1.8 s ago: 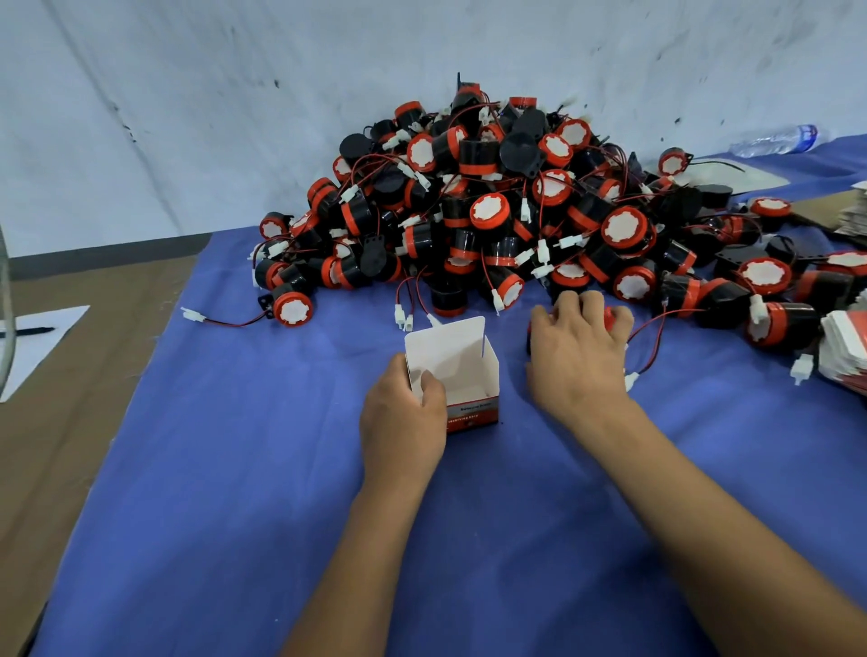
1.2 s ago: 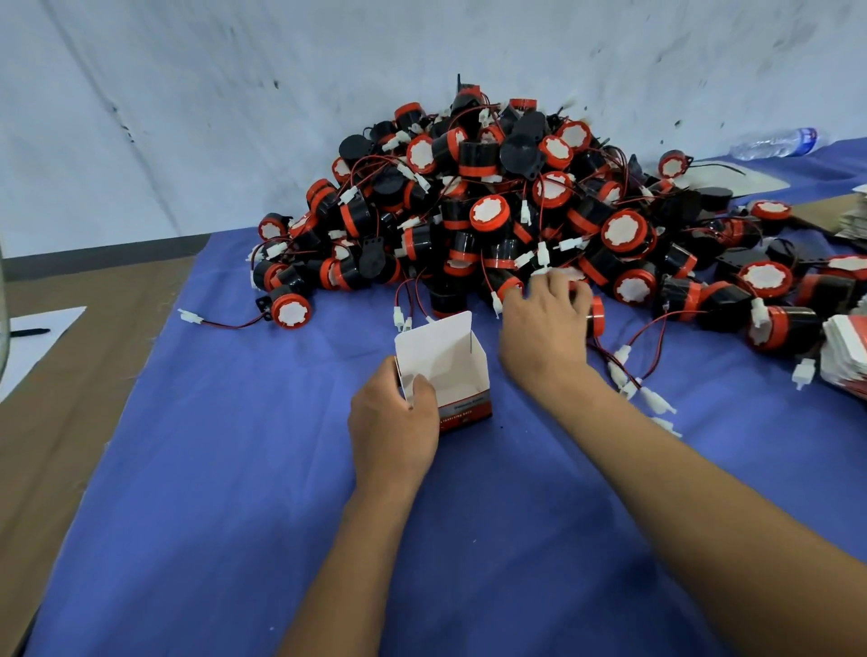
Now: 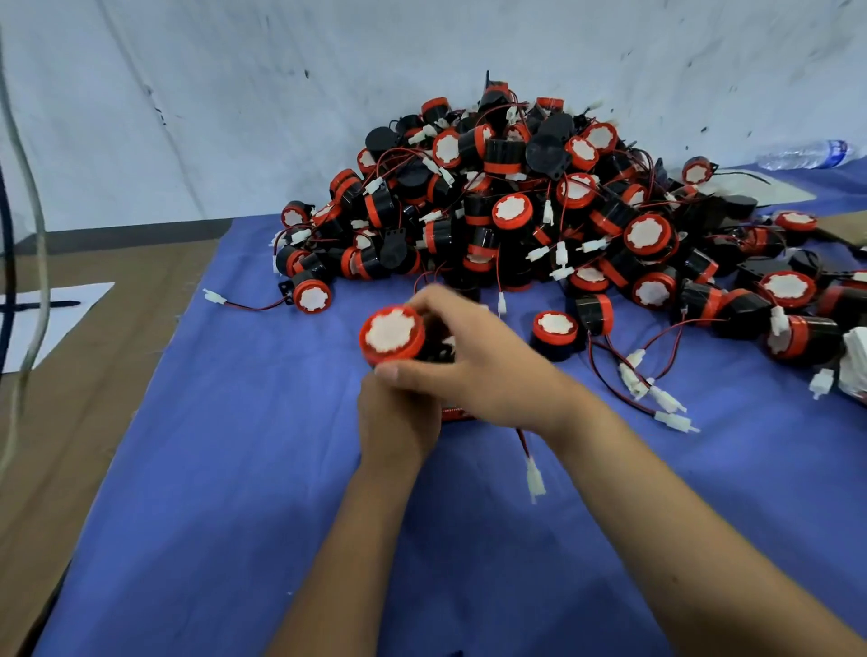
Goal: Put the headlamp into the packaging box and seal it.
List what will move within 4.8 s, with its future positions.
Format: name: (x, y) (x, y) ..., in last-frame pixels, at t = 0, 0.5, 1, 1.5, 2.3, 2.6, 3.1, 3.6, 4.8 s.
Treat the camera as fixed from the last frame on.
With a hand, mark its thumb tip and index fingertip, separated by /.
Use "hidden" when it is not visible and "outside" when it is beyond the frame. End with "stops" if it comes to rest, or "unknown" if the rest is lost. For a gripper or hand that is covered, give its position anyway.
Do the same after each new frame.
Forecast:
small red and white packaging box: (452, 393) (459, 377) (451, 360) (455, 370) (457, 367) (456, 361) (454, 358) (464, 365) (483, 359)
black and red wired headlamp: (397, 337) (457, 353) (452, 363) (448, 372) hidden hidden hidden hidden hidden
left hand: (411, 367)/(416, 351) (410, 328)/(446, 358) (431, 344)/(434, 363) (448, 355)/(435, 348) (439, 364)/(440, 373) (451, 368)/(453, 363) (443, 367)/(439, 377) (446, 363)/(453, 374) (453, 368)/(458, 392)
right hand: (379, 377)/(399, 334) (454, 371)/(456, 334) (467, 399)/(451, 343) (521, 346)/(533, 362) (474, 360)/(464, 373) (469, 358)/(453, 369) (453, 371)/(440, 378) (424, 336)/(442, 354) (412, 325)/(465, 357)

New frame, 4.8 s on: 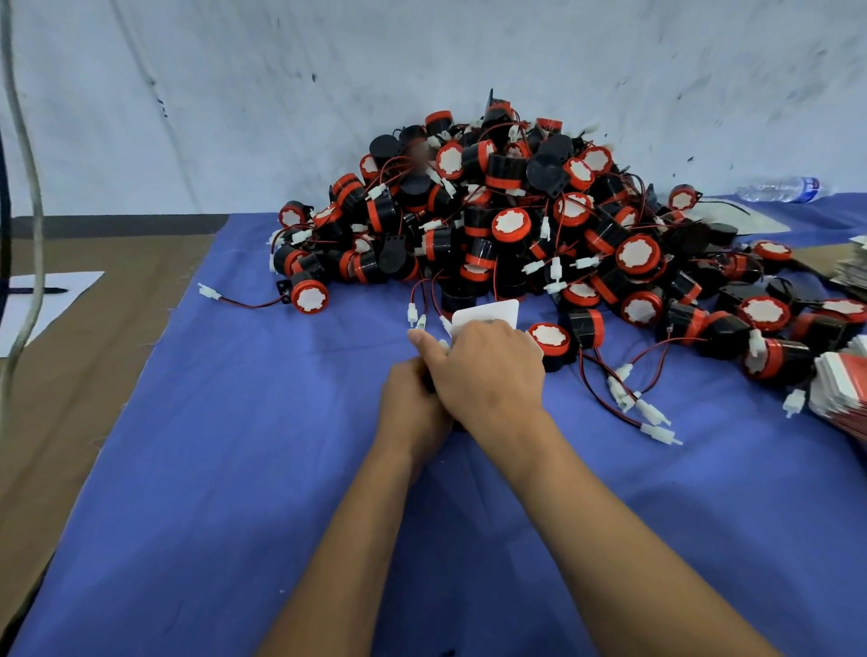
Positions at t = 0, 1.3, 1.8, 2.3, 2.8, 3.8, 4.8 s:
small red and white packaging box: (480, 366) (486, 371) (486, 372) (493, 368) (498, 376) (500, 376) (476, 398)
left hand: (450, 373)/(455, 396) (495, 414)/(486, 376) (487, 413)/(484, 375) (484, 406)/(488, 387) (505, 410)/(496, 369) (485, 417)/(494, 372) (450, 396)/(474, 365)
right hand: (414, 329)/(462, 363) (481, 373)/(473, 379) (485, 374)/(470, 369) (464, 348)/(473, 363) (480, 360)/(475, 363) (468, 394)/(483, 418) (492, 386)/(481, 374)

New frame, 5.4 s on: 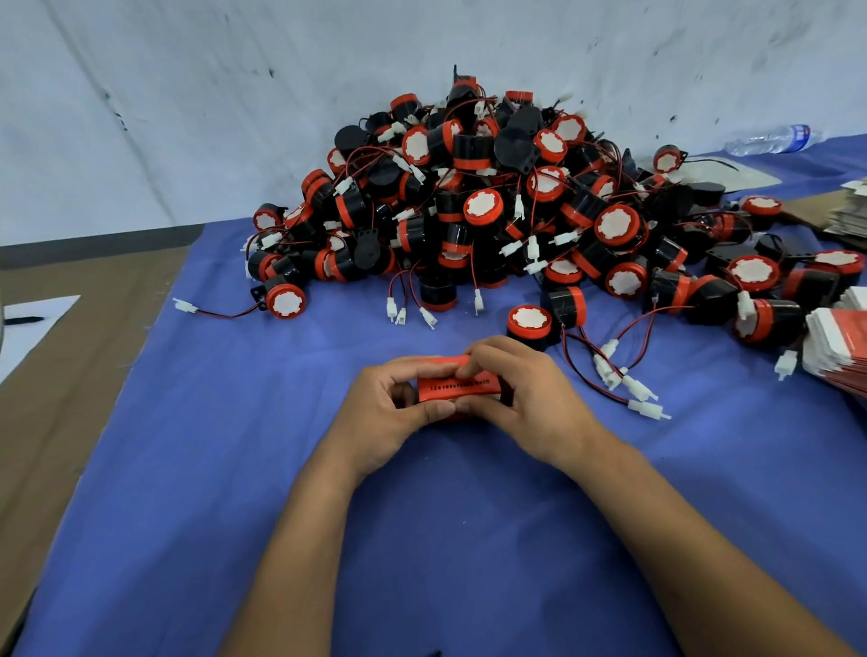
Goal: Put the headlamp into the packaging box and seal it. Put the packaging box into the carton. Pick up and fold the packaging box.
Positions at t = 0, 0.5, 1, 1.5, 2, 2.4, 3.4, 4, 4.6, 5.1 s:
small red and white packaging box: hidden hidden hidden hidden hidden outside outside outside (855, 352) (829, 352)
left hand: (454, 407)/(456, 362) (456, 419)/(448, 347) (443, 382)/(443, 354) (433, 369)/(445, 355) (435, 395)/(441, 380) (436, 390)/(438, 376) unknown
right hand: (455, 397)/(461, 376) (462, 374)/(447, 349) (467, 381)/(458, 362) (477, 374)/(461, 364) (481, 384)/(463, 377) (454, 422)/(446, 367) unknown

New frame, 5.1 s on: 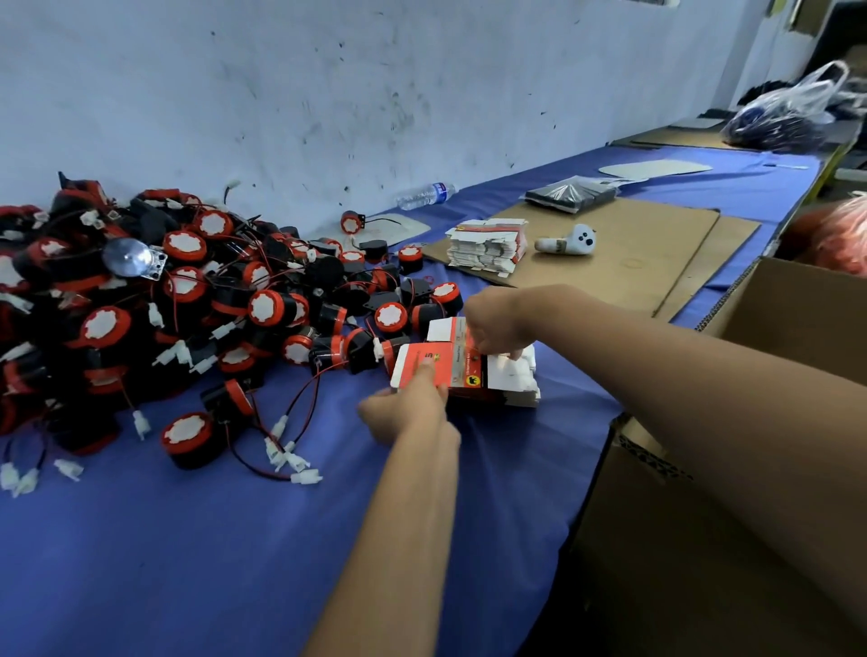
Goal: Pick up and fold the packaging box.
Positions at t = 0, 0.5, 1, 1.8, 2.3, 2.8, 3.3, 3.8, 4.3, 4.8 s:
small red and white packaging box: (450, 362) (452, 353) (447, 350) (449, 349) (445, 357) (279, 423) (36, 578) (77, 503) (70, 525) (33, 555)
left hand: (429, 363)/(413, 384) (454, 379)/(435, 366) (449, 378)/(448, 369) (459, 367)/(466, 378) (402, 386)/(409, 373) (225, 454)/(216, 443) outside (39, 566)/(42, 528) outside outside
right hand: (495, 337)/(498, 340) (507, 328)/(519, 323) (480, 344)/(496, 348) (499, 338)/(500, 339) (540, 346)/(546, 330) (320, 359)/(346, 348) outside (13, 557)/(59, 465) (62, 534)/(9, 465) (28, 586)/outside

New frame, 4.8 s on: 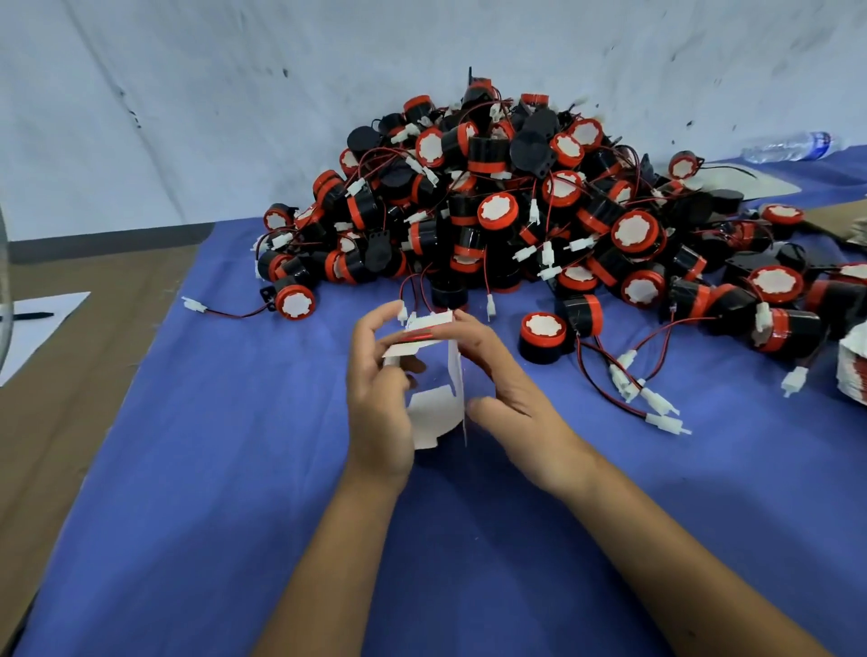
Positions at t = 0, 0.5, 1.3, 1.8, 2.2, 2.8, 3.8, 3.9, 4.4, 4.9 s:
small red and white packaging box: (431, 377) (463, 388) (460, 370) (445, 362) (464, 366) (440, 351) (477, 374) (476, 373) (473, 372) (471, 345)
left hand: (398, 367)/(404, 308) (452, 392)/(486, 349) (459, 365)/(452, 332) (425, 343)/(437, 322) (460, 350)/(443, 310) (413, 336)/(409, 321) (447, 338)/(454, 299) (454, 337)/(452, 298) (453, 345)/(449, 300) (409, 335)/(414, 309)
right hand: (466, 401)/(433, 333) (461, 387)/(456, 321) (464, 369)/(474, 329) (480, 357)/(470, 312) (487, 347)/(483, 330) (458, 379)/(475, 353) (468, 368)/(459, 338) (468, 365)/(459, 337) (469, 384)/(456, 342) (461, 394)/(470, 366)

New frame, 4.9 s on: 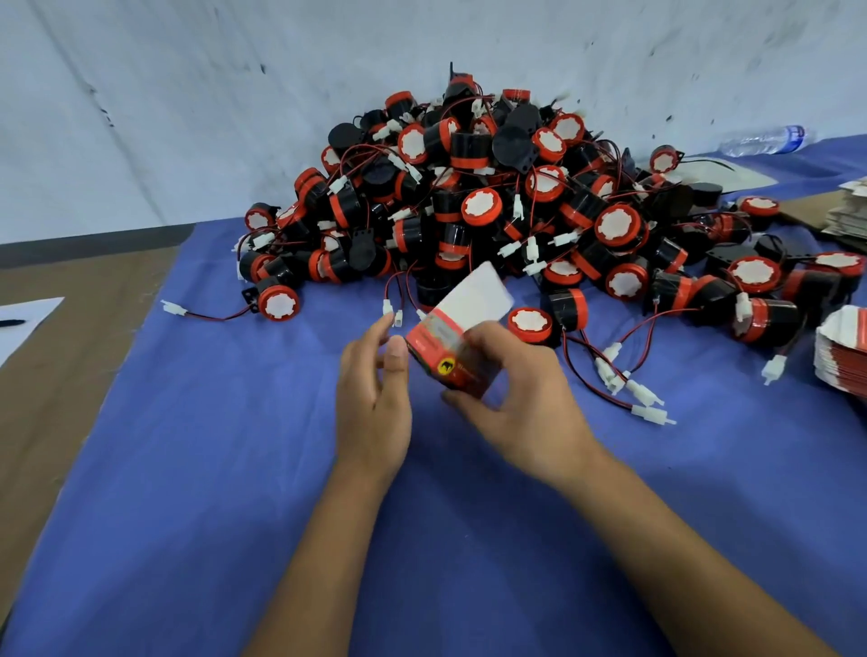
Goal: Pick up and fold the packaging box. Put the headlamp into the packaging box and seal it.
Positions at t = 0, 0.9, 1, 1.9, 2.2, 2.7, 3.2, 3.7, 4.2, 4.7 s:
small red and white packaging box: (457, 341) (418, 372) (420, 372) (420, 376) (413, 376) (419, 359) (420, 361) (426, 367) (437, 367) (435, 362)
black and red wired headlamp: (481, 207) (481, 207) (481, 207) (426, 306) (411, 341) (417, 370) (414, 373) (427, 374) (434, 374) hidden
left hand: (394, 333)/(399, 307) (375, 354)/(387, 365) (374, 352)/(389, 365) (376, 357)/(389, 370) (385, 360)/(398, 371) (396, 356)/(406, 363) (416, 359)/(410, 367) (423, 363)/(415, 352) stops
right hand: (448, 392)/(457, 363) (481, 301)/(493, 256) (488, 269)/(473, 203) (405, 304)/(423, 296) (378, 365)/(406, 317) (418, 369)/(426, 368) (453, 379)/(440, 391) (456, 322)/(448, 327) (468, 300)/(481, 291) (450, 356)/(438, 349)

